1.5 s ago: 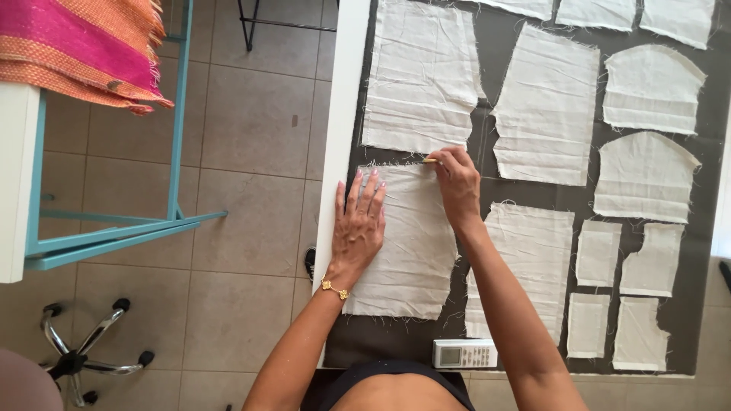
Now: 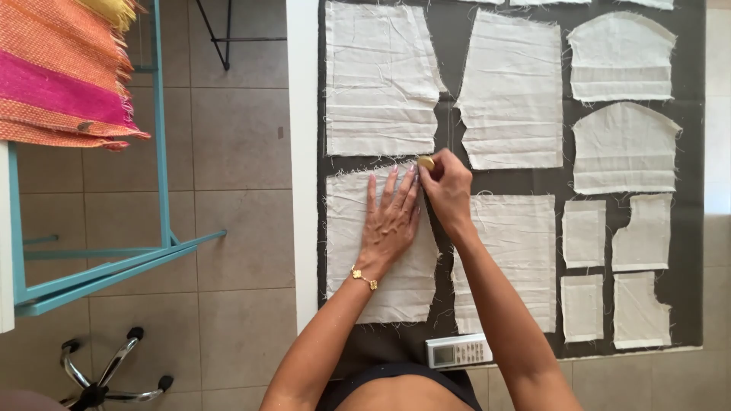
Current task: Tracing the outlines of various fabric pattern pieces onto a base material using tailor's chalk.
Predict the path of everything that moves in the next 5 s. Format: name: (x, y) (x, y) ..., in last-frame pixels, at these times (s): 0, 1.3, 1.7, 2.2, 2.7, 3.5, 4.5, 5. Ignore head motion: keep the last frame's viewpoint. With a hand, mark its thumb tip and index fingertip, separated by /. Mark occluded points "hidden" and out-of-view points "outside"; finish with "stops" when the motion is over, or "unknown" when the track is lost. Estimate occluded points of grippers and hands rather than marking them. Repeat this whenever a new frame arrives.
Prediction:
yellow tailor's chalk: (426, 163) (442, 226) (447, 242) (447, 251) (453, 266) (448, 262) (450, 319) (447, 327)
left hand: (420, 208)/(419, 177) (424, 210)/(420, 178) (430, 215)/(419, 179) (431, 215)/(420, 179) (418, 257)/(434, 243) (434, 277)/(440, 252) stops
right hand: (421, 167)/(428, 165) (437, 230)/(444, 230) (440, 246)/(446, 247) (445, 255)/(448, 256) (449, 269)/(459, 272) (446, 265)/(451, 268) (446, 322)/(452, 324) (444, 335)/(445, 330)

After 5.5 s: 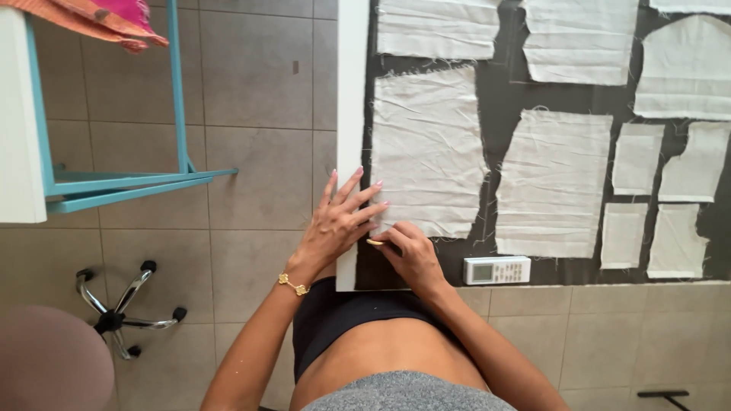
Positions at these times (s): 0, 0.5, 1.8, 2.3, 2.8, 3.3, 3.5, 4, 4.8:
yellow tailor's chalk: (375, 242) (387, 241) (401, 243) (411, 243) (436, 244) (451, 246) (448, 245) (475, 247) (516, 244)
left hand: (377, 228)/(387, 206) (374, 233)/(382, 211) (364, 242)/(381, 218) (384, 267)/(402, 243) (384, 266)/(402, 246) (385, 266)/(404, 248) (386, 266)/(405, 248) (387, 266)/(406, 247) (395, 264)/(412, 246)
right hand: (378, 247)/(377, 240) (387, 244)/(385, 239) (405, 243)/(403, 242) (413, 243)/(412, 242) (435, 245)/(434, 244) (451, 246)/(449, 245) (452, 246)/(449, 244) (477, 248)/(473, 245) (515, 245)/(514, 241)

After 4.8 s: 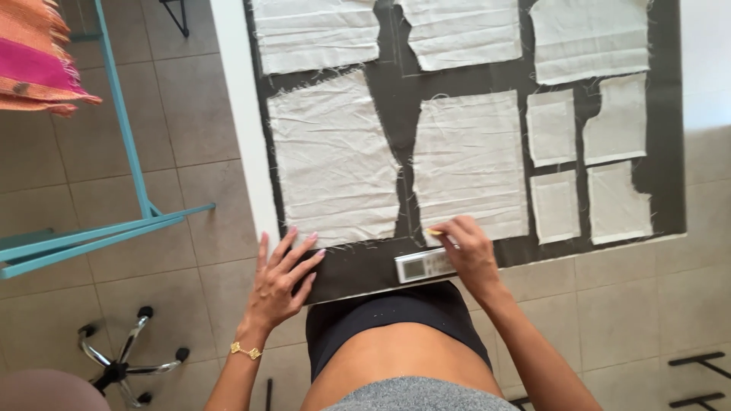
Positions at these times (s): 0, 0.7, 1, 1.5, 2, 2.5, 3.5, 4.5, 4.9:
yellow tailor's chalk: (435, 233) (517, 213) (521, 220) hidden hidden hidden hidden hidden hidden
white remote control: (427, 265) (430, 265) (346, 217) (333, 213) stops
large tapered white fabric pattern piece: (471, 167) (471, 167) (471, 167) (471, 167) (468, 166) (469, 150) stops
left hand: (316, 274)/(328, 254) (420, 279)/(421, 249) (344, 237)/(332, 214) (410, 201)/(394, 189) (418, 173)/(414, 175) (414, 158)/(411, 162) (413, 155)/(411, 159) (487, 174)/(484, 141) (486, 175)/(483, 142)
right hand: (436, 234)/(431, 231) (511, 218)/(515, 212) (517, 224)/(522, 219) (548, 152)/(547, 153) (507, 96)/(516, 89) (505, 75)/(513, 74) (504, 69)/(513, 66) stops

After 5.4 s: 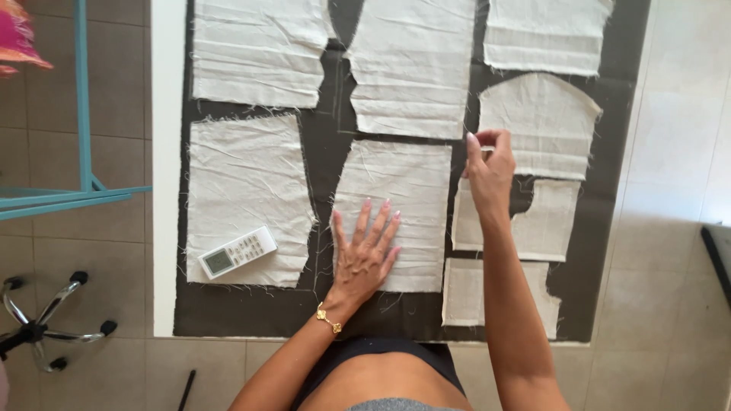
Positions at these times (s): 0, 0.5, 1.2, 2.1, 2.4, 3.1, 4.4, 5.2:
yellow tailor's chalk: hidden (406, 161) hidden (383, 154) (445, 122) (466, 137) (459, 162) (454, 193)
left hand: (399, 247)/(400, 215) (402, 236)/(404, 201) (400, 235)/(401, 201) (398, 235)/(391, 197) (403, 227)/(397, 195) (413, 205)/(414, 172) (443, 196)/(446, 168) (440, 196)/(447, 166)
right hand: (468, 137)/(476, 135) (391, 144)/(391, 137) (358, 144)/(365, 140) (381, 159)/(388, 147) (437, 122)/(455, 115) (454, 137)/(468, 129) (454, 161)/(462, 160) (450, 193)/(458, 192)

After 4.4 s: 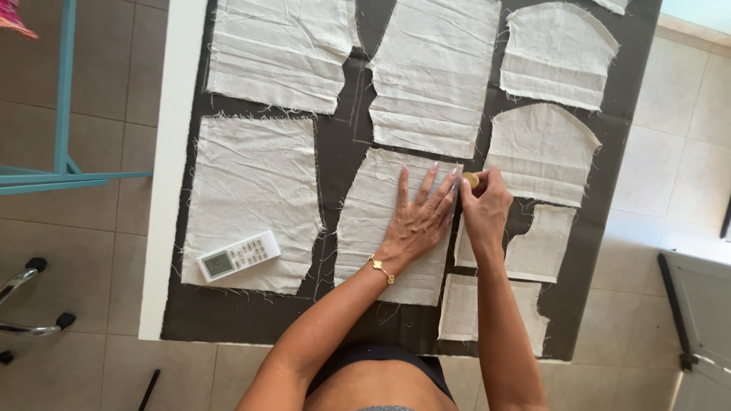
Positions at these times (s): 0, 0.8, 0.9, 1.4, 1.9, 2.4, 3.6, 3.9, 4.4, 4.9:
yellow tailor's chalk: (469, 180) (462, 211) (464, 209) (459, 236) (457, 252) (446, 287) (345, 229) (335, 225) stops
left hand: (452, 213)/(457, 186) (448, 212)/(458, 184) (449, 212)/(459, 185) (453, 216)/(459, 186) (458, 219)/(461, 184) (456, 222)/(458, 186) (382, 255)/(379, 229) stops
right hand: (464, 179)/(472, 179) (458, 210)/(465, 210) (458, 210)/(466, 211) (453, 233)/(461, 235) (452, 252)/(457, 254) (442, 286)/(447, 287) (354, 225)/(341, 229) (347, 221)/(333, 225) (338, 223)/(328, 228) (340, 217)/(334, 223)

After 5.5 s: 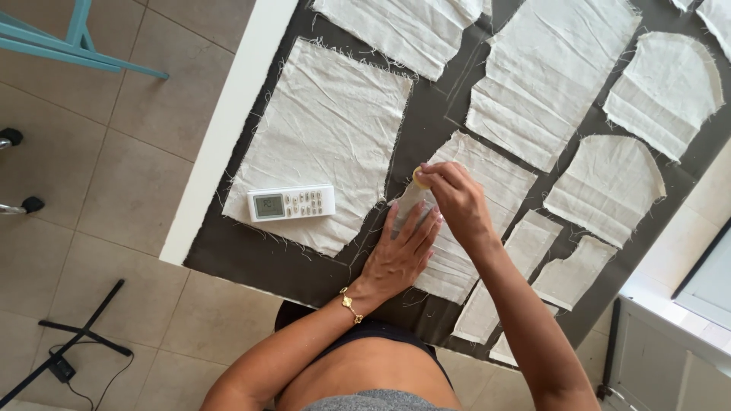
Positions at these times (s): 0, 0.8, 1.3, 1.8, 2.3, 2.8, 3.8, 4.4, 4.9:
yellow tailor's chalk: (420, 178) (451, 141) (421, 204) (408, 204) (403, 211) (397, 215) (373, 261) (391, 298) (370, 281)
left hand: (430, 248)/(442, 218) (431, 250)/(445, 217) (389, 212)/(403, 197) (410, 188)/(436, 168) (411, 196)/(436, 165) (407, 202)/(437, 166) (408, 204)/(437, 165) (376, 255)/(388, 250) (345, 296)/(357, 291)
right hand: (424, 177)/(417, 179) (454, 141)/(448, 144) (417, 206)/(422, 203) (399, 204)/(409, 201) (395, 211)/(405, 211) (388, 216)/(399, 215) (365, 262)/(377, 264) (391, 299)/(392, 295) (374, 282)/(370, 279)

